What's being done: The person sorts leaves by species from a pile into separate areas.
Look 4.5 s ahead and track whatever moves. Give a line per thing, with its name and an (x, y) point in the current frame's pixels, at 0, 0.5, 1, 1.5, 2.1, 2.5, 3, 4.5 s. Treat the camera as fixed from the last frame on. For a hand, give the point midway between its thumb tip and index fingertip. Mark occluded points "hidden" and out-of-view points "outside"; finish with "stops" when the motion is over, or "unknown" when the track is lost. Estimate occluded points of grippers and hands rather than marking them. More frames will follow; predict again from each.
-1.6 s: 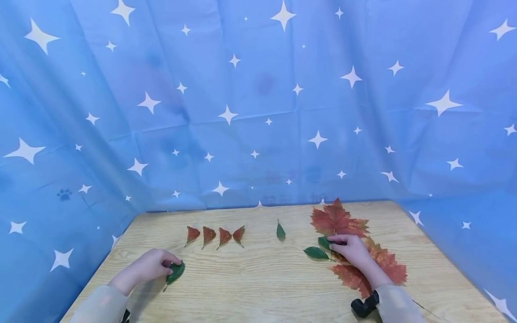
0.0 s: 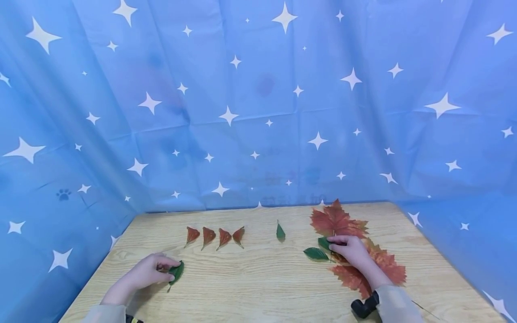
green oval leaf: (325, 242) (323, 239) (303, 237) (275, 242) (244, 252) (222, 264) (204, 266) (201, 269)
left hand: (184, 271) (184, 272) (184, 272) (184, 272) (185, 272) (185, 272) (185, 271) (214, 243)
right hand: (334, 243) (332, 239) (312, 238) (284, 243) (250, 253) (228, 263) (210, 269) (270, 242)

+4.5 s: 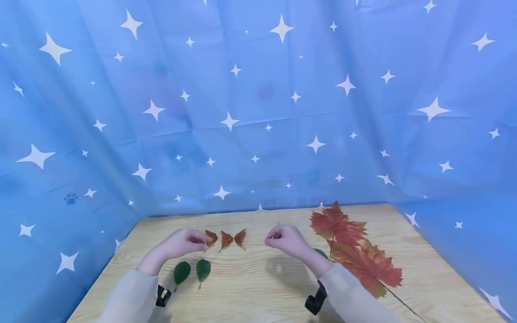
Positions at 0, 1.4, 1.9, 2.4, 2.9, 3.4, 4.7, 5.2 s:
narrow green leaf: hidden (283, 236) (283, 238) (284, 238) (283, 239) (286, 242) (255, 241) (231, 252)
left hand: (216, 244) (292, 236) (293, 243) (292, 243) (288, 240) (292, 246) (265, 236) (241, 248)
right hand: (271, 243) (324, 252) stops

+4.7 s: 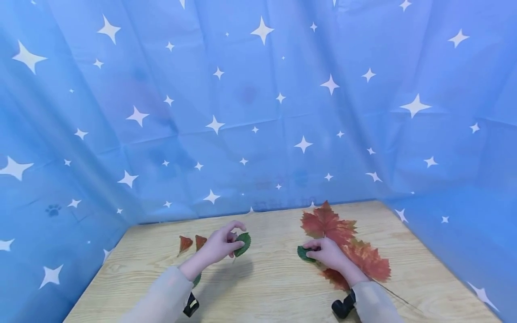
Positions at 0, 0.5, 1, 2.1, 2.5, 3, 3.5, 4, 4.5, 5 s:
narrow green leaf: (242, 243) (219, 255) (215, 271) stops
dark green oval leaf: (306, 254) (306, 254) (306, 253) (305, 252) (299, 249) (281, 250) (257, 256) (240, 267) (234, 268) (232, 269)
left hand: (253, 238) (230, 251) (224, 268) (224, 271) stops
right hand: (311, 251) (311, 250) (311, 250) (311, 250) (305, 245) (288, 248) (263, 254) (246, 264) (239, 267) (237, 269)

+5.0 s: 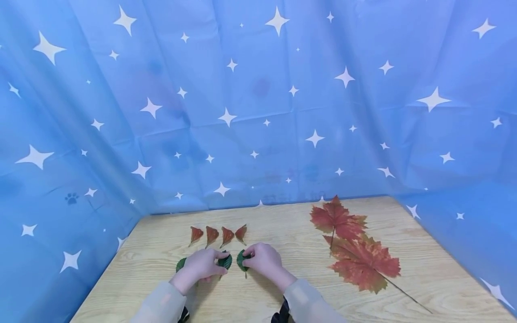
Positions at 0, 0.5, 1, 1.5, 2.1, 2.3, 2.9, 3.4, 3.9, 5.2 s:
left hand: (236, 264) (238, 260) (269, 248) (312, 238) (337, 242) (341, 244) (338, 244) (340, 243) (339, 245) (342, 231)
right hand: (248, 260) (259, 253) (321, 247) (383, 261) (393, 279) (396, 283) (406, 293) (407, 292) (406, 291) (407, 280)

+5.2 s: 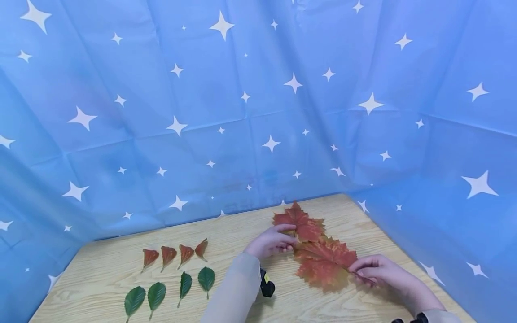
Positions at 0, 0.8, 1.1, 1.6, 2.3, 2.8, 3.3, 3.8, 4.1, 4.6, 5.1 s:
red maple leaf: (298, 223) (299, 221) (300, 212) (299, 205) (282, 214) (278, 217) (267, 217) (249, 238) (248, 243) stops
orange-red maple leaf: (325, 261) (325, 259) (325, 258) (329, 253) (325, 251) stops
left hand: (302, 233) (304, 232) (305, 227) (303, 222) (288, 231) (284, 235) (275, 236) (258, 251) (256, 260) (256, 264) (257, 264)
right hand: (361, 274) (360, 274) (359, 273) (357, 271) (346, 273) (346, 263) stops

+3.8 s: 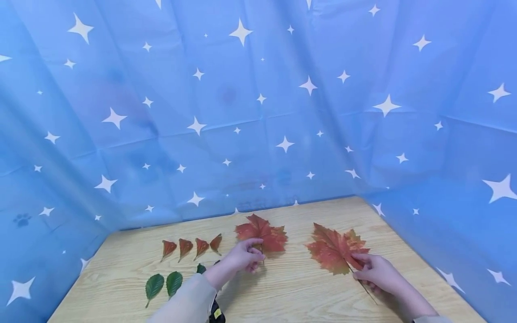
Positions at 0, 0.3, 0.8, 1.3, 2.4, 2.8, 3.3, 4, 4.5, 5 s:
left hand: (270, 248) (268, 256) (268, 260) (269, 260) (267, 242) (265, 227) (269, 242) (270, 249) unknown
right hand: (358, 265) (358, 265) (358, 265) (358, 265) (357, 265) (358, 265) (358, 265) (362, 274) (363, 280) (365, 278)

